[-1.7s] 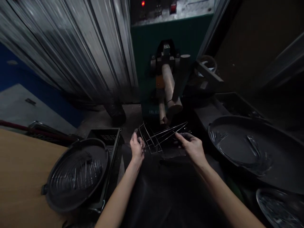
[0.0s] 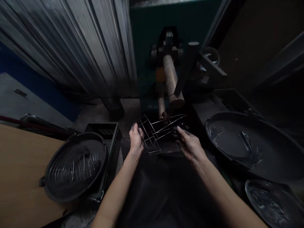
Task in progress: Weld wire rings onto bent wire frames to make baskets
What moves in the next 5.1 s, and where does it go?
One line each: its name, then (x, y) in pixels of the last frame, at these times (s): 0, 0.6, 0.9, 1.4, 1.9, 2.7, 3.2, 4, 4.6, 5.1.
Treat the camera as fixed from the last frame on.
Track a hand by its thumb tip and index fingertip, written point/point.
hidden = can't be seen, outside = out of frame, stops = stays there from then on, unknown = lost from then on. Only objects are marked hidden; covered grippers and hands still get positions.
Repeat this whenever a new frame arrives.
round wire basket with handle: (156, 132) (152, 132) (153, 140) (157, 150) (161, 145) (164, 147) (157, 141) (151, 133) stops
small metal clip: hidden hidden hidden hidden hidden hidden hidden (180, 136) (171, 125) (171, 125)
left hand: (137, 122)/(139, 130) (135, 123)/(136, 126) (150, 151)/(147, 142) (135, 145)/(140, 148) (141, 140)/(144, 145) (148, 138)/(149, 144) (139, 133)/(141, 137) (133, 128)/(136, 132) (134, 126)/(137, 130) (134, 126)/(137, 130)
right hand: (174, 126)/(177, 128) (171, 141)/(172, 142) (165, 137)/(167, 137) (171, 178)/(167, 173) (249, 188)/(261, 199) (206, 159)/(202, 148) unknown

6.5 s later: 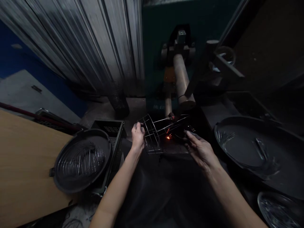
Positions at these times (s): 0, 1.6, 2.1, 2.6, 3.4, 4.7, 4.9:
round wire basket frame: hidden hidden (80, 174) (131, 152) (183, 166) (183, 166) (185, 153)
curved wire piece: hidden hidden hidden hidden (244, 161) (187, 137) (188, 125)

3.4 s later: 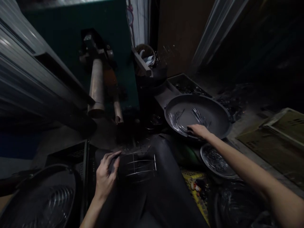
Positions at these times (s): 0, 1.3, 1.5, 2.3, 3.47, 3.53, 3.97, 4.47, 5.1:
round wire basket frame: (136, 166) (140, 164) (133, 153) (123, 140) (121, 141) (121, 141) (121, 141) (121, 141) (125, 140)
curved wire piece: (189, 132) (132, 138) (126, 128) (121, 130) (119, 113) (119, 113) (119, 113) (119, 113) hidden
curved wire piece: hidden hidden hidden hidden (187, 133) (187, 133) (196, 114) (137, 113) (124, 122)
left hand: (119, 159)/(121, 153) (129, 168)/(118, 151) (125, 158)/(109, 142) (116, 144)/(100, 129) (91, 172)/(71, 164) (96, 176)/(82, 167) (173, 154)/(175, 142) (138, 141)/(148, 144) (113, 140)/(96, 125)
right hand: (189, 131)/(187, 129) (124, 135)/(129, 133) (118, 125)/(124, 124) (107, 117)/(116, 117) (187, 131)/(189, 128) (189, 134)/(190, 131) (193, 111)/(195, 113) (135, 121)/(137, 124) (116, 114)/(124, 114)

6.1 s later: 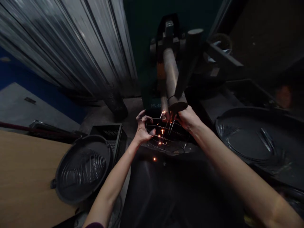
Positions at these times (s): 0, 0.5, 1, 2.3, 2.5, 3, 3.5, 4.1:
round wire basket frame: (170, 136) (195, 187) (178, 185) (175, 172) (179, 167) (173, 137) (172, 132) (173, 135)
right hand: (170, 103)/(174, 106) (216, 148)/(219, 144) (181, 133)/(178, 133) (181, 167)/(185, 162) (176, 150)/(181, 148) (173, 116)/(179, 115) (168, 112)/(175, 109) (173, 107)/(179, 110)

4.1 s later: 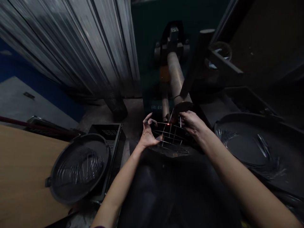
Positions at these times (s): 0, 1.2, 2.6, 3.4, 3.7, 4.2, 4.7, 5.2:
round wire basket frame: (173, 136) (175, 136) outside outside outside outside (185, 226) (184, 211)
left hand: (164, 135)/(153, 115) (163, 139)/(155, 116) (162, 153)/(169, 144) (173, 151)/(172, 149) (171, 154)/(171, 153) (171, 161)/(170, 157) (158, 137)/(164, 131) (165, 128)/(163, 124)

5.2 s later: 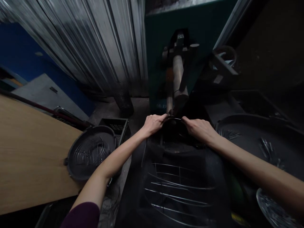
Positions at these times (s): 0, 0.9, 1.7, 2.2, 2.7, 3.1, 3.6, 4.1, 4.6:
round wire basket frame: (179, 185) (179, 182) (175, 178) (170, 172) (169, 157) (169, 141) (161, 132) (157, 129) (158, 128)
left hand: (167, 119)/(167, 117) (168, 117)/(168, 115) (165, 117)/(164, 116) (164, 119)/(164, 118) (146, 148)/(153, 152) (150, 129)/(151, 139) (146, 126)/(149, 129) (142, 125)/(145, 128) (142, 122)/(145, 125)
right hand: (188, 123)/(183, 120) (184, 121)/(180, 117) (182, 119)/(183, 119) (192, 130)/(191, 134) (223, 144)/(212, 140) (272, 201)/(273, 206) (273, 184)/(270, 182) (179, 123)/(180, 126) (176, 122)/(178, 124)

